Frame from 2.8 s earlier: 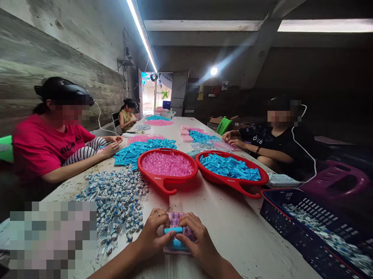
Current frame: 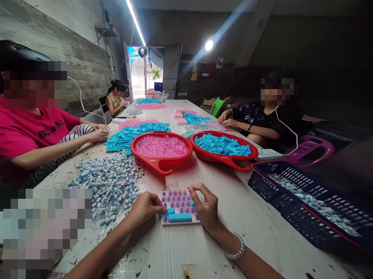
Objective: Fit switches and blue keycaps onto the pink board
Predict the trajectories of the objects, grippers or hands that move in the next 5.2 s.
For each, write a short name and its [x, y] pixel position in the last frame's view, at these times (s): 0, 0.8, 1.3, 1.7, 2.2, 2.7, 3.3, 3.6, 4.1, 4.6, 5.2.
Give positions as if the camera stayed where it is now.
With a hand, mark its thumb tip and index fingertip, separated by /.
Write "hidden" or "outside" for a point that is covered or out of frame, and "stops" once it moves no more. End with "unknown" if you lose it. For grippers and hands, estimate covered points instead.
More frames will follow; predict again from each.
small blue keycap: hidden hidden hidden hidden hidden hidden [167, 195] [165, 199] [165, 204] [165, 204] hidden
left hand: [167, 209]/[161, 210] [170, 206]/[167, 209] [170, 207]/[163, 208] [167, 205]/[165, 209] [174, 212]/[181, 214] [171, 208]/[176, 211] [164, 194]/[166, 193] [165, 196]/[164, 197] [164, 197]/[162, 198] [164, 200]/[159, 204] [170, 204]/[171, 206]
right hand: [191, 188]/[189, 193] [182, 210]/[175, 213] [182, 215]/[179, 222] [180, 216]/[176, 218] [220, 149]/[216, 145] [213, 144]/[213, 144] [169, 196]/[166, 194] [169, 196]/[166, 193] [176, 202]/[165, 202] [173, 208]/[167, 209] [216, 148]/[209, 148]

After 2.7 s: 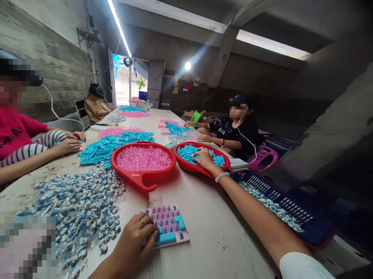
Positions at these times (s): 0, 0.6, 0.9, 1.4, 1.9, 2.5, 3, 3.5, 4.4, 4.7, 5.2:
small blue keycap: hidden [151, 215] [148, 219] [149, 225] [148, 225] hidden hidden hidden hidden hidden [144, 234]
small blue keycap: hidden hidden hidden hidden hidden hidden hidden [172, 189] [177, 208] [176, 208] [173, 212]
left hand: [154, 231]/[160, 234] [147, 214]/[150, 213] [148, 217]/[148, 217] [148, 218]/[144, 218] [147, 221]/[142, 227] [154, 226]/[155, 227] [149, 221]/[148, 229] [149, 221]/[147, 230] [174, 207]/[175, 209] [173, 209]/[175, 208] [173, 210]/[171, 210]
right hand: [194, 157]/[194, 157] [152, 216]/[149, 215] [153, 216]/[149, 213] [160, 221]/[148, 224] [157, 229]/[150, 232] [198, 161]/[191, 160] [194, 163]/[193, 161] [176, 186]/[175, 190] [177, 212]/[177, 206] [178, 211]/[176, 206] [175, 212]/[174, 211]

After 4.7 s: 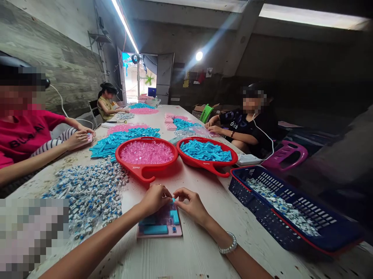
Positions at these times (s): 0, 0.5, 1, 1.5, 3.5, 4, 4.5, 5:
small blue keycap: [174, 200] [172, 204] [173, 206] [171, 209] stops
small blue keycap: hidden hidden hidden hidden hidden [184, 171] [139, 216] [140, 219]
left hand: [171, 200]/[173, 200] [171, 201]/[170, 201] [171, 203]/[173, 201] [177, 221]/[180, 201] [174, 232]/[177, 207] [157, 198]/[161, 197] [139, 210]/[136, 220] [142, 216]/[135, 221]
right hand: [174, 203]/[173, 198] [173, 204]/[172, 202] [176, 205]/[173, 200] [213, 147]/[207, 147] [216, 151]/[215, 150] [186, 169]/[184, 169] [142, 213]/[136, 211] [144, 218]/[142, 215]

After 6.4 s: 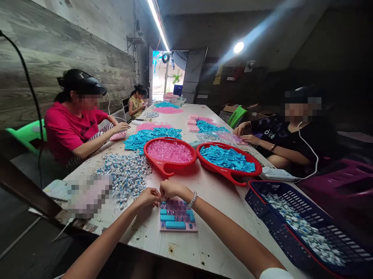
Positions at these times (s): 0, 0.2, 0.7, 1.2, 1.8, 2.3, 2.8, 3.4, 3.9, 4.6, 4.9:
left hand: [163, 195]/[161, 198] [164, 196]/[162, 197] [165, 197]/[164, 193] [173, 216]/[175, 198] [169, 214]/[171, 193] stops
right hand: [166, 202]/[164, 199] [166, 200]/[164, 199] [165, 199]/[165, 198] [238, 156]/[238, 158] [220, 161]/[217, 157] [232, 148]/[231, 151] [232, 160]/[234, 161] [229, 153]/[228, 155] unknown

